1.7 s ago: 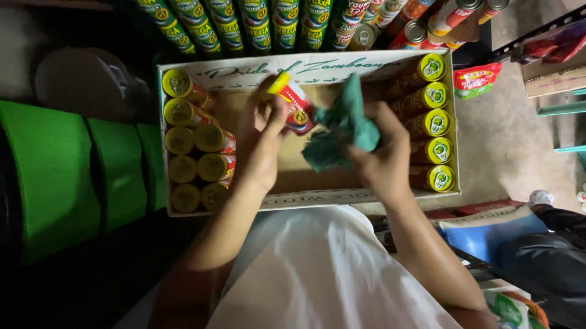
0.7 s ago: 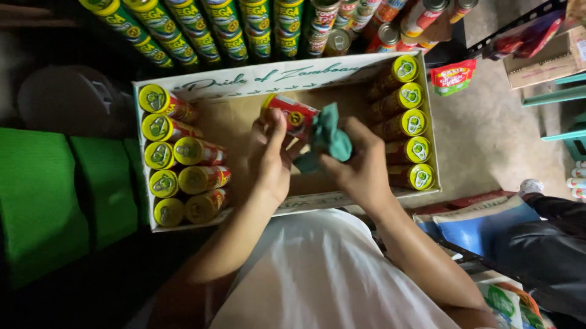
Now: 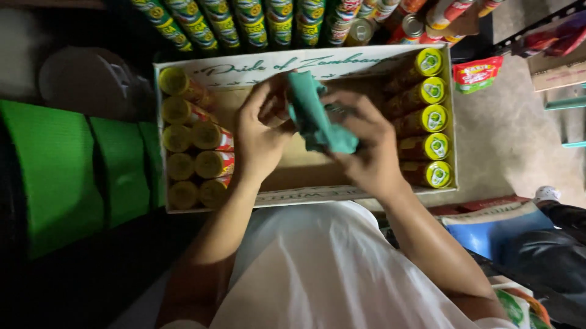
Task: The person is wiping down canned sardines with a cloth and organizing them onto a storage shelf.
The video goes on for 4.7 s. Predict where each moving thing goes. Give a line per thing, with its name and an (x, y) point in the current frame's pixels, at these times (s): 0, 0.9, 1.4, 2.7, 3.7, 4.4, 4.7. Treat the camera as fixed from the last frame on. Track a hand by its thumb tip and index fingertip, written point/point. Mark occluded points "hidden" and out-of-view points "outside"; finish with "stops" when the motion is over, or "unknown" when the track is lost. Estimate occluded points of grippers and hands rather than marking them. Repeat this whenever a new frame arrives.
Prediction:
green cloth: (317, 117) (307, 115) (297, 124) (347, 154) stops
red and yellow Mega sardine can: (286, 105) (291, 95) (294, 90) (311, 117) (336, 98) outside outside
left hand: (306, 118)/(291, 78) (267, 88)/(300, 85) (266, 80)/(295, 78) (289, 84)/(326, 90) (307, 44)/(325, 59) outside outside
right hand: (323, 146)/(319, 117) (312, 148)/(317, 111) (320, 158)/(310, 114) (331, 135)/(340, 94) (349, 122)/(346, 70) outside outside

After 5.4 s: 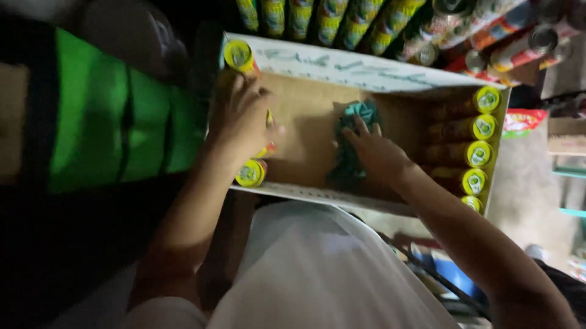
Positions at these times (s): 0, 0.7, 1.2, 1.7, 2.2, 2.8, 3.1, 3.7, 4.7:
green cloth: (353, 139) (461, 122) (395, 108) (394, 109) (408, 118) (352, 140) (435, 131) (456, 177) (401, 118)
red and yellow Mega sardine can: (263, 119) (380, 119) hidden hidden hidden hidden hidden (443, 114) hidden
left hand: (283, 135)/(276, 103) (357, 126)/(344, 62) (359, 107)/(371, 108) (347, 108)/(362, 103) (363, 111)/(383, 114) (345, 118)/(358, 103) (366, 118)/(382, 112) (406, 135)/(421, 125) (356, 107)/(387, 104)
right hand: (364, 159)/(347, 132) (492, 134)/(476, 113) (387, 133)/(411, 95) (385, 134)/(413, 93) (393, 134)/(428, 92) (353, 155)/(379, 115) (419, 146)/(448, 109) (457, 191)/(481, 158) (390, 143)/(414, 102)

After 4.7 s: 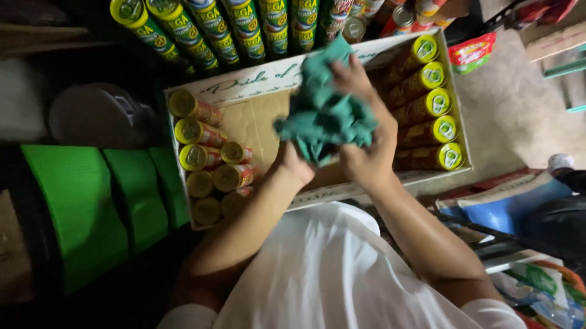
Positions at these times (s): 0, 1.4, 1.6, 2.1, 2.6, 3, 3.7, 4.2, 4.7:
green cloth: (325, 108) (351, 122) (345, 135) (356, 121) (344, 127) (344, 132) (355, 129) (367, 123) (345, 151)
red and yellow Mega sardine can: hidden (322, 85) (321, 81) (327, 100) (332, 95) (339, 95) (334, 103) (310, 105) (320, 113)
left hand: (302, 108)/(329, 94) (311, 91)/(334, 82) (308, 81)/(332, 71) (354, 130)/(357, 81) (323, 118)/(341, 70) (323, 119)/(347, 77) (311, 120)/(340, 73) (335, 120)/(300, 76) (323, 118)/(315, 84)
right hand: (333, 130)/(333, 88) (367, 142)/(360, 102) (359, 153)/(352, 115) (362, 143)/(353, 100) (353, 154)/(342, 111) (350, 152)/(342, 110) (361, 157)/(351, 113) (356, 145)/(366, 99) (341, 145)/(341, 112)

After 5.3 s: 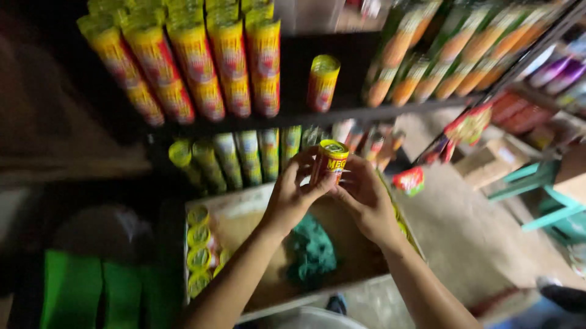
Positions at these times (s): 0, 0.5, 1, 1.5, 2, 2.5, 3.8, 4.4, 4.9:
green cloth: (310, 249) (310, 249) (310, 249) (310, 249) (310, 249) (310, 249) (310, 249) (310, 249) (286, 219)
red and yellow Mega sardine can: (322, 83) (329, 69) (327, 76) (327, 72) (321, 54) (293, 24) (282, 11) hidden hidden
red and yellow Mega sardine can: (330, 164) (346, 22) (334, 33) (335, 28) (325, 11) outside outside hidden hidden
left hand: (334, 175)/(328, 151) (329, 90)/(307, 48) (332, 91)/(308, 54) (334, 86)/(312, 47) (331, 84)/(302, 45) (339, 93)/(333, 76) (336, 97)/(328, 84) (316, 97)/(322, 70) (240, 209)/(231, 201)
right hand: (336, 182)/(342, 153) (339, 51)/(360, 15) (337, 56)/(343, 23) (337, 54)/(342, 27) (322, 49)/(333, 27) (288, 15)/(298, 1) (278, 33)/(284, 11) (304, 64)/(308, 30) (312, 247)/(286, 216)

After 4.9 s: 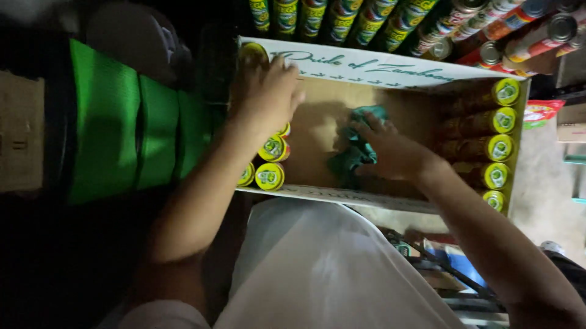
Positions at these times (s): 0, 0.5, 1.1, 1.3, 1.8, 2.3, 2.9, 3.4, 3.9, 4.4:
green cloth: (357, 142) (360, 138) (378, 114) (375, 113) (384, 91) (359, 88) (328, 79) (342, 88) (373, 70) (385, 72)
red and yellow Mega sardine can: (282, 129) hidden hidden hidden (358, 125) (347, 115) (352, 80) (356, 49) (358, 95) (359, 95)
left hand: (301, 95)/(294, 78) (299, 102)/(289, 88) (369, 105)/(383, 104) (359, 102)/(382, 103) (348, 95)/(371, 92) (344, 79)/(366, 74) (321, 49)/(351, 51) (335, 53)/(361, 53) (353, 64)/(374, 59) (351, 67)/(373, 62)
right hand: (358, 173)/(348, 124) (381, 146)/(374, 100) (377, 149)/(420, 108) (381, 151)/(410, 113) (386, 113)/(422, 83) (388, 115)/(423, 69) (360, 141)/(368, 107) (378, 127)/(400, 91) (392, 107)/(420, 50) (396, 107)/(414, 63)

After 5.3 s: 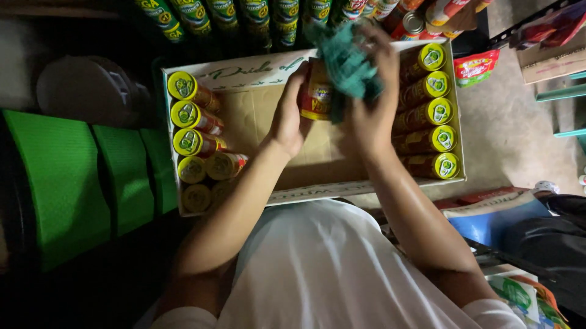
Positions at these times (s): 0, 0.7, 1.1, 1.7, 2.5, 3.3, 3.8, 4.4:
green cloth: (346, 64) (349, 97) (359, 101) (359, 110) (345, 101) (373, 103) (361, 127) (361, 127)
red and yellow Mega sardine can: (317, 90) (312, 74) (321, 69) (325, 71) (330, 73) (296, 64) (324, 69) (354, 54)
left hand: (297, 73)/(318, 63) (308, 78)/(318, 66) (309, 78)/(322, 69) (316, 77)/(322, 61) (332, 98)/(333, 50) (315, 86)/(283, 42) (309, 82)/(310, 53) (311, 54)/(359, 66)
right hand: (350, 89)/(360, 53) (340, 121)/(345, 85) (345, 122)/(353, 84) (350, 120)/(358, 92) (346, 136)/(337, 90) (361, 124)/(363, 87) (338, 122)/(351, 74) (349, 89)/(359, 53)

